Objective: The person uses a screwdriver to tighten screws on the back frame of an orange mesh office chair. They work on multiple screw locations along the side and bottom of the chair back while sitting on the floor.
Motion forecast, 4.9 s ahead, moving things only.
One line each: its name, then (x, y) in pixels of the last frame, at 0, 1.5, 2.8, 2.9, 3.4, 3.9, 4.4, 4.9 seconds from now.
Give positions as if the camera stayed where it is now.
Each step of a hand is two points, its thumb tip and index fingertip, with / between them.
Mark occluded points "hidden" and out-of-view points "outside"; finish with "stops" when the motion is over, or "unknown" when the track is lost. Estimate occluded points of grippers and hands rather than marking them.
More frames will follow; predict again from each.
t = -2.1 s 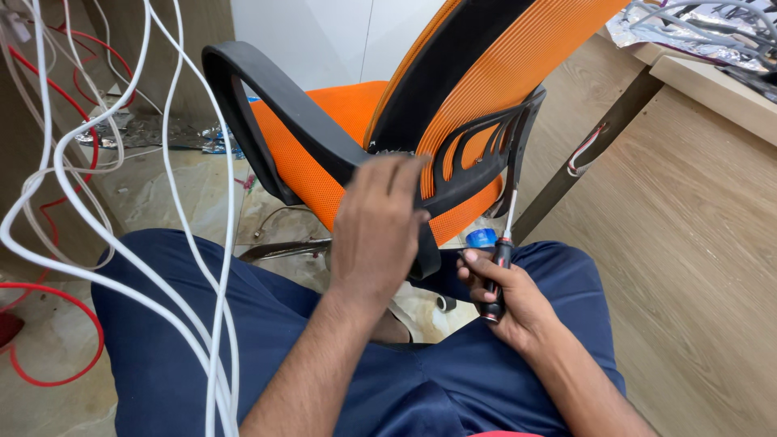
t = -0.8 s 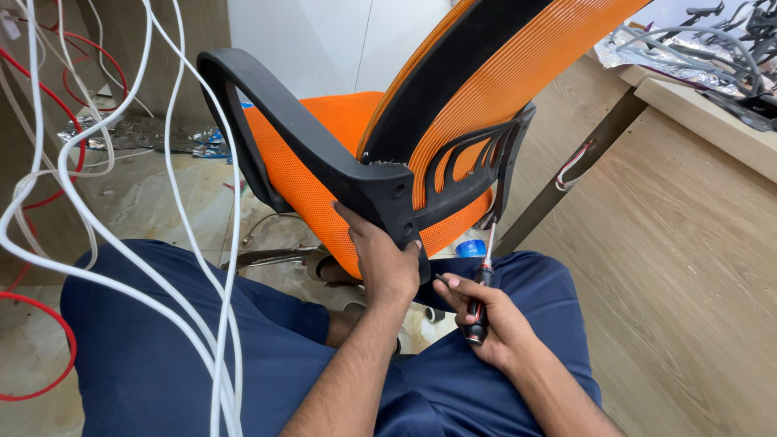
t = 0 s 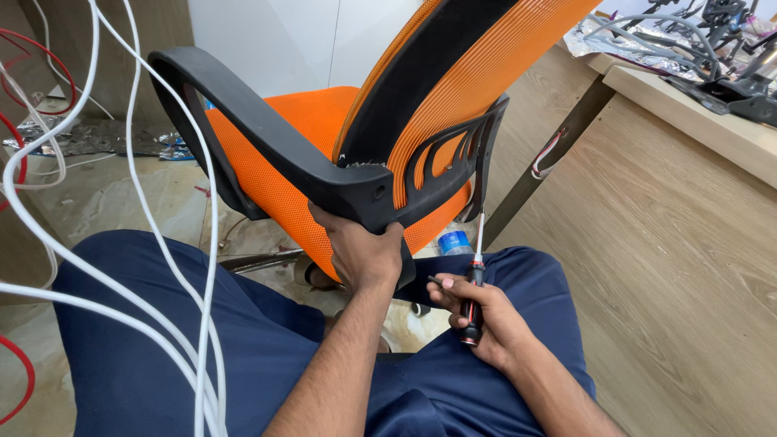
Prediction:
orange mesh office chair: (386, 143) (386, 142) (388, 142) (389, 142) (356, 133) (349, 140) (348, 137) (353, 134)
black and red screwdriver: (476, 277) (434, 219) (431, 227) (434, 228) (495, 198) (473, 159) (442, 181) (443, 209)
small metal screw: (433, 279) (397, 233) (401, 233) hidden hidden hidden hidden hidden
left hand: (395, 234)/(307, 203) (392, 232)/(344, 211) (393, 234)/(348, 214) (392, 234)/(345, 213) (333, 227)/(294, 195) (331, 226)/(284, 192) (327, 226)/(278, 195) (390, 236)/(346, 182)
right hand: (449, 280)/(437, 280) (401, 235)/(403, 229) (408, 231)/(407, 233) (417, 236)/(415, 233) (469, 204)/(469, 203) (433, 168)/(438, 169) (425, 190)/(422, 181) (409, 208)/(406, 237)

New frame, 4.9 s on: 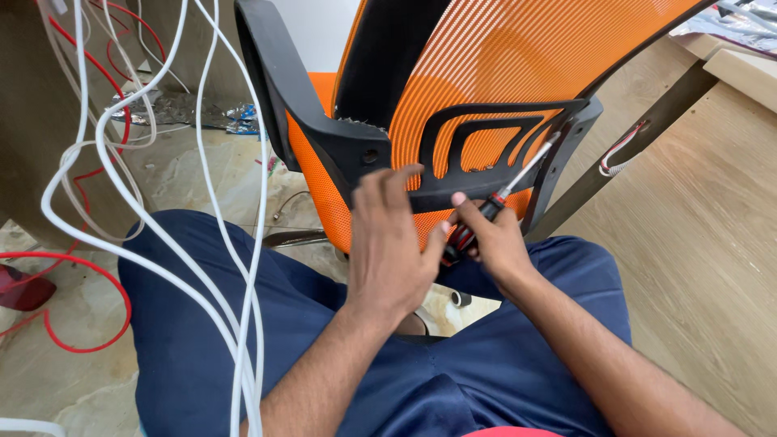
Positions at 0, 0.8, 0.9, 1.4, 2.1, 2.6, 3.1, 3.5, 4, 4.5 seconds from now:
black and red screwdriver: (495, 203) (381, 196) (384, 196) (385, 195) (382, 200) (306, 192) (317, 182) (320, 185) stops
small metal screw: hidden hidden hidden hidden (486, 178) (429, 237) (406, 243) (395, 222) (381, 219) (377, 215)
left hand: (439, 226)/(399, 168) (356, 224)/(351, 210) (359, 222)/(353, 210) (363, 222)/(355, 210) (362, 234)/(351, 219) (357, 217)/(331, 215) (384, 213)/(346, 207) (385, 210)/(345, 206) (381, 214)/(349, 210) (377, 213)/(349, 215)
right hand: (460, 199)/(453, 229) (493, 164)/(502, 162) (488, 167)/(501, 163) (481, 171)/(489, 169) (497, 161)/(493, 167) (447, 232)/(437, 231) (414, 246)/(408, 236) (403, 231)/(401, 219) (385, 220)/(387, 209) (384, 219)/(384, 210)

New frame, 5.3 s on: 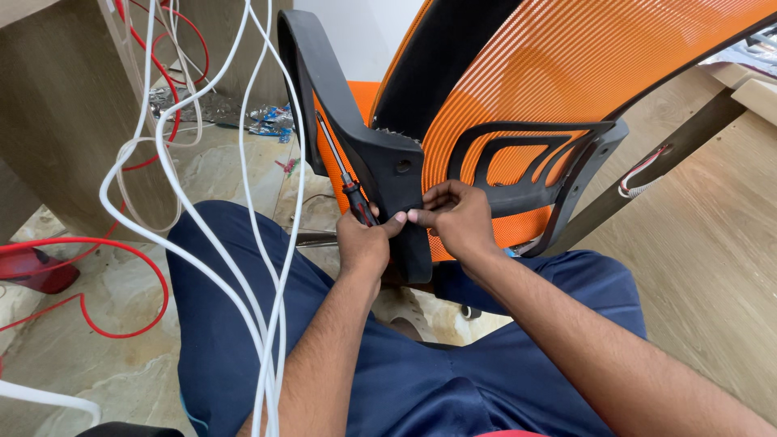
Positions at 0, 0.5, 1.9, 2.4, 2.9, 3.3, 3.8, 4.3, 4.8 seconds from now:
orange mesh office chair: (442, 129) (444, 130) (443, 129) (443, 127) (444, 128) (434, 125) (451, 130) (445, 132) (464, 135)
black and red screwdriver: (351, 188) (352, 189) (351, 191) (345, 193) (384, 231) (412, 223) (512, 238) (506, 282) (493, 285)
left hand: (405, 216)/(378, 217) (405, 218)/(380, 216) (404, 217)/(381, 217) (403, 217)/(376, 217) (402, 264)/(388, 249) (427, 274)/(399, 245) (426, 233)/(364, 192) (419, 215)/(357, 184) (444, 217)/(392, 197)
right hand: (410, 213)/(424, 202) (414, 213)/(424, 205) (415, 213)/(429, 207) (422, 212)/(427, 208) (402, 251)/(399, 243) (417, 254)/(407, 242) (516, 258)/(503, 245) (533, 297)/(507, 284) (524, 308)/(514, 289)

